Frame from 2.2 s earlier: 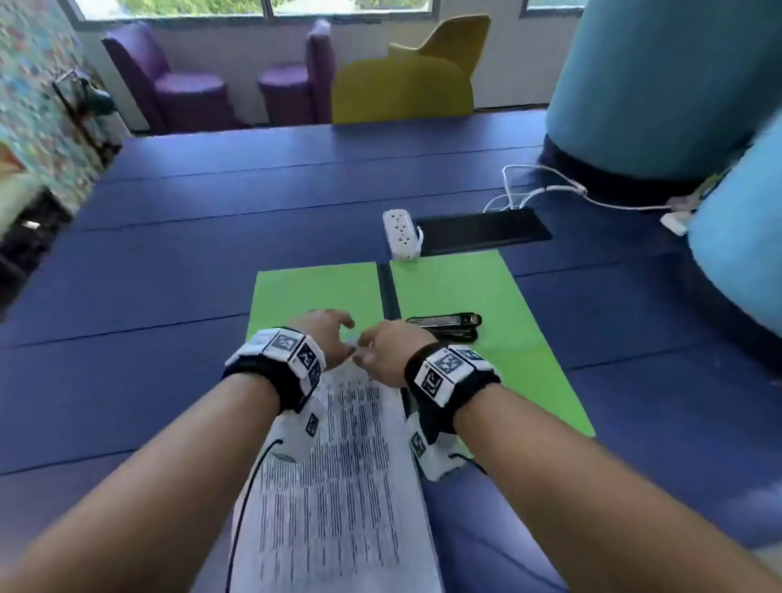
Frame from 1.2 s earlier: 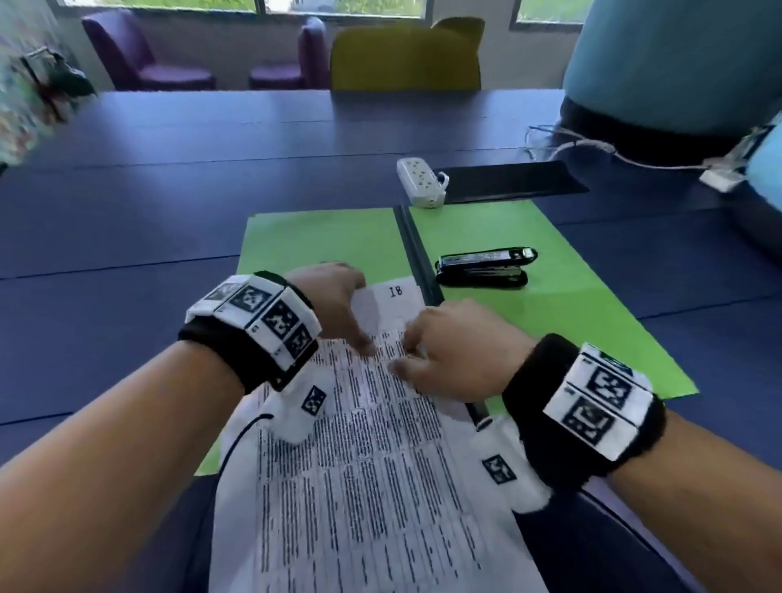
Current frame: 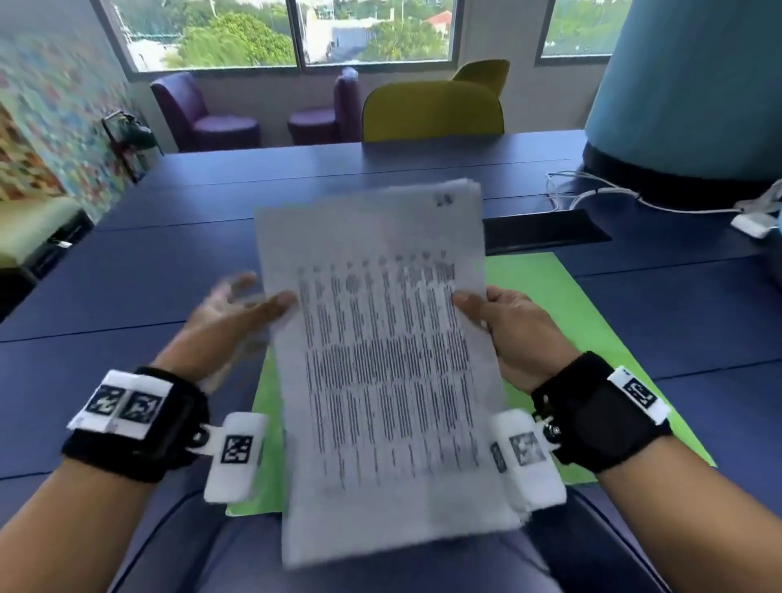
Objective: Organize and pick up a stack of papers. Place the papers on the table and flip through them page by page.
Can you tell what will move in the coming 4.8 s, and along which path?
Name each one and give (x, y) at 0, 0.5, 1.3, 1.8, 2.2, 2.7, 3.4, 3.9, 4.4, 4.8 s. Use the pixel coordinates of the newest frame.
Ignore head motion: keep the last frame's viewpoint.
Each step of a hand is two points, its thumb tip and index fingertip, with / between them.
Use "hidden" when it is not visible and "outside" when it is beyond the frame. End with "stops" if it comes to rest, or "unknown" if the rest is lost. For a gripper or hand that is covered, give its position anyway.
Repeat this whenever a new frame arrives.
stack of printed white papers: (389, 364) (308, 126) (378, 400) (381, 538) outside (413, 588) (407, 578) (407, 582) stops
left hand: (303, 297)/(283, 279) (261, 236)/(257, 233) (349, 434)/(352, 440) (182, 447)/(131, 409) (412, 421)/(399, 366) (404, 427)/(410, 377) (415, 424)/(413, 378) (411, 419)/(417, 384) (408, 423)/(410, 386) (393, 384)/(411, 422)
right hand: (455, 296)/(439, 294) (399, 223)/(397, 232) (440, 377)/(441, 373) (480, 478)/(476, 476) (499, 523)/(492, 523) (453, 469)/(459, 422) (452, 401)/(457, 384) (454, 408)/(460, 401) (441, 434)/(449, 428) (457, 404)/(462, 405)

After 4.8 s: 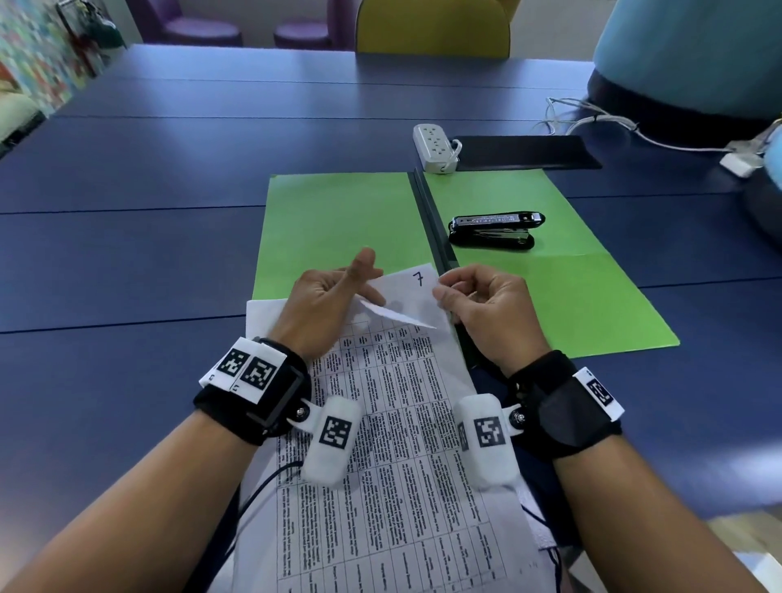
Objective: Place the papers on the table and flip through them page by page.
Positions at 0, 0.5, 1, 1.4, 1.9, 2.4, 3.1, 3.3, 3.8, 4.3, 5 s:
left hand: (372, 252)/(389, 299) (383, 285)/(389, 268) (385, 285)/(393, 269) (385, 302)/(376, 301) (381, 281)/(379, 290) (383, 291)/(387, 277) (383, 292)/(381, 272) (383, 292)/(380, 272) (383, 292)/(380, 273) (385, 293)/(381, 272) (384, 296)/(388, 296)
right hand: (434, 288)/(439, 288) (426, 298)/(436, 283) (428, 296)/(436, 277) (419, 303)/(428, 295) (430, 280)/(432, 303) (430, 292)/(434, 277) (430, 292)/(436, 280) (429, 294)/(433, 282) (432, 284)/(437, 280) (430, 288)/(434, 274) (411, 312)/(420, 323)

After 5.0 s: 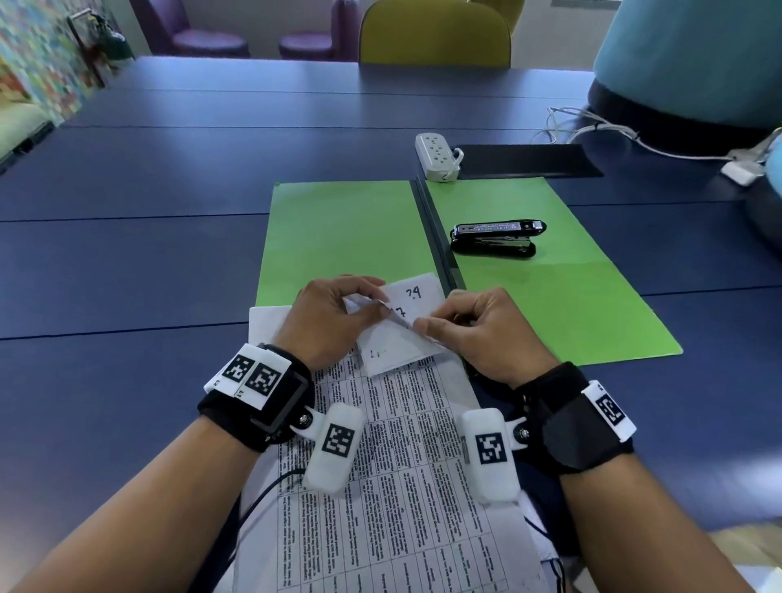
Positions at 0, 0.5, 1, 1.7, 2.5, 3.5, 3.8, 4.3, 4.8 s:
left hand: (386, 304)/(390, 304) (391, 302)/(388, 285) (390, 307)/(386, 282) (389, 303)/(386, 278) (384, 301)/(385, 275) (388, 304)/(380, 306) (385, 296)/(384, 302) (383, 298)/(389, 271) (384, 299)/(395, 291)
right hand: (414, 320)/(422, 331) (430, 304)/(435, 295) (429, 304)/(435, 288) (431, 302)/(439, 288) (437, 293)/(444, 288) (424, 305)/(440, 280) (419, 310)/(424, 298) (436, 302)/(434, 275) (433, 301)/(432, 270)

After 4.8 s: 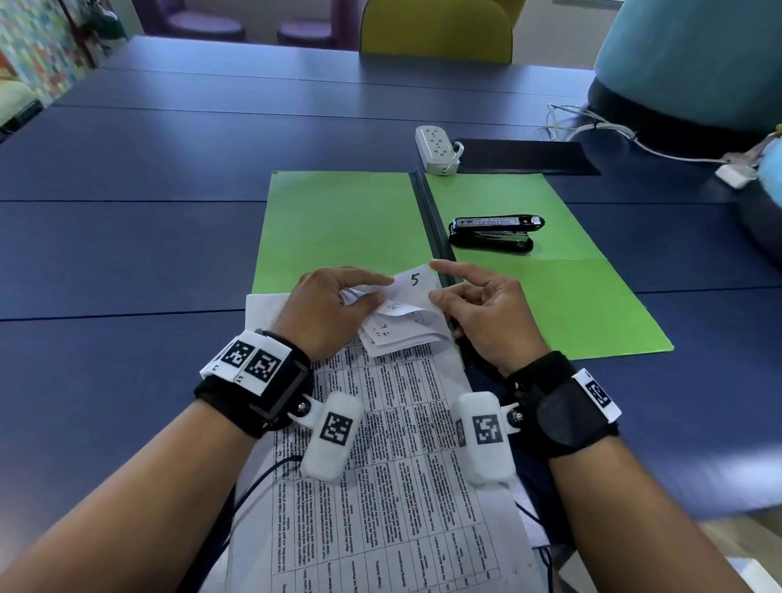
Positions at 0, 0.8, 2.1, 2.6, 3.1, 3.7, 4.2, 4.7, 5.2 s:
left hand: (382, 289)/(393, 281) (384, 280)/(381, 302) (376, 291)/(385, 273) (378, 291)/(385, 272) (375, 265)/(390, 273) (380, 291)/(389, 278) stops
right hand: (431, 293)/(431, 262) (426, 299)/(429, 305) (430, 295)/(438, 280) (433, 293)/(437, 282) (435, 276)/(436, 319) (417, 314)/(427, 279) (422, 309)/(433, 278) (426, 304)/(436, 283) (427, 300)/(435, 283)

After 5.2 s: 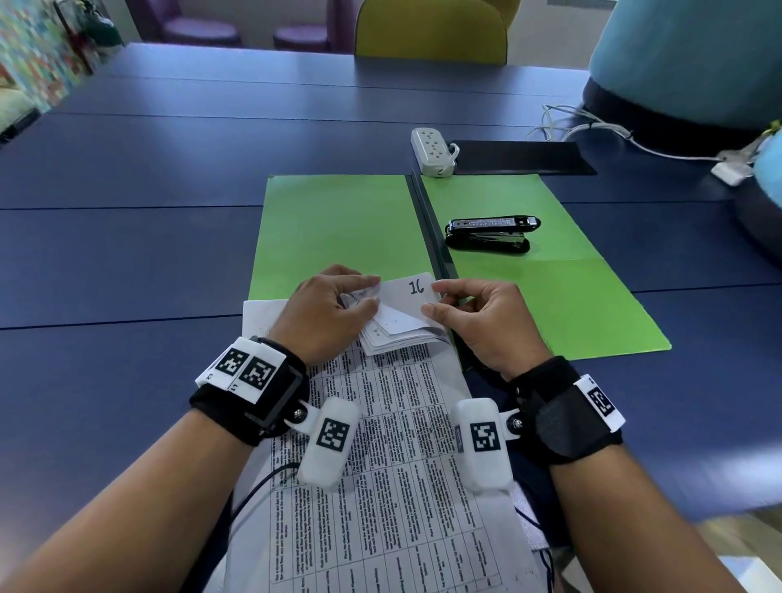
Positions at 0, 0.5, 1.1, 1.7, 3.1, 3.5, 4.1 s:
left hand: (376, 292)/(381, 276) (376, 294)/(385, 278) (380, 294)/(385, 278) (378, 294)/(382, 289) (370, 297)/(382, 295) (377, 288)/(375, 307) (378, 293)/(389, 285)
right hand: (424, 303)/(431, 285) (426, 310)/(432, 309) (426, 300)/(430, 289) (426, 302)/(431, 285) (422, 306)/(427, 301) (420, 302)/(422, 317) (426, 306)/(432, 284)

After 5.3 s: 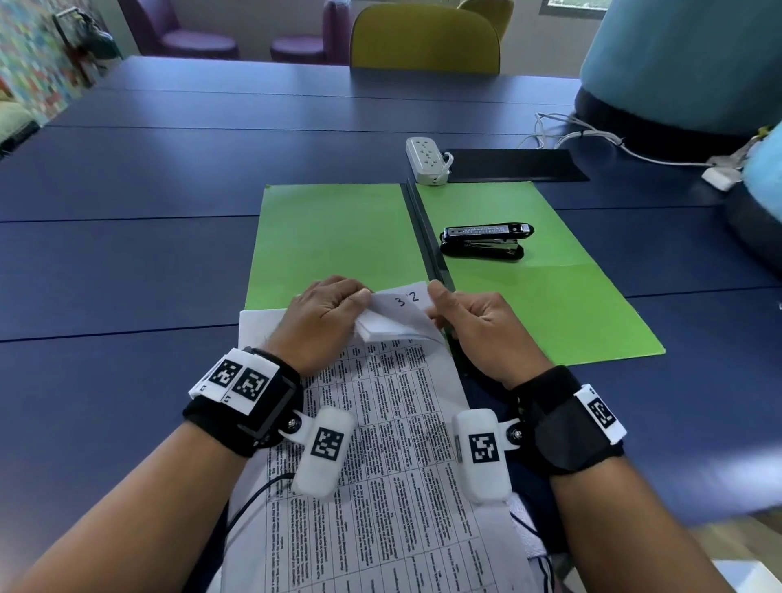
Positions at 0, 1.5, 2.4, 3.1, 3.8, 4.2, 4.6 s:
left hand: (364, 288)/(377, 306) (363, 307)/(378, 310) (361, 308)/(378, 310) (369, 312)/(378, 314) (367, 313)/(376, 317) (372, 308)/(379, 304) (370, 316)/(366, 314)
right hand: (430, 288)/(422, 329) (423, 311)/(425, 293) (422, 312)/(425, 302) (420, 312)/(420, 303) (418, 319)/(422, 315) (414, 321)/(431, 336) (421, 309)/(424, 299)

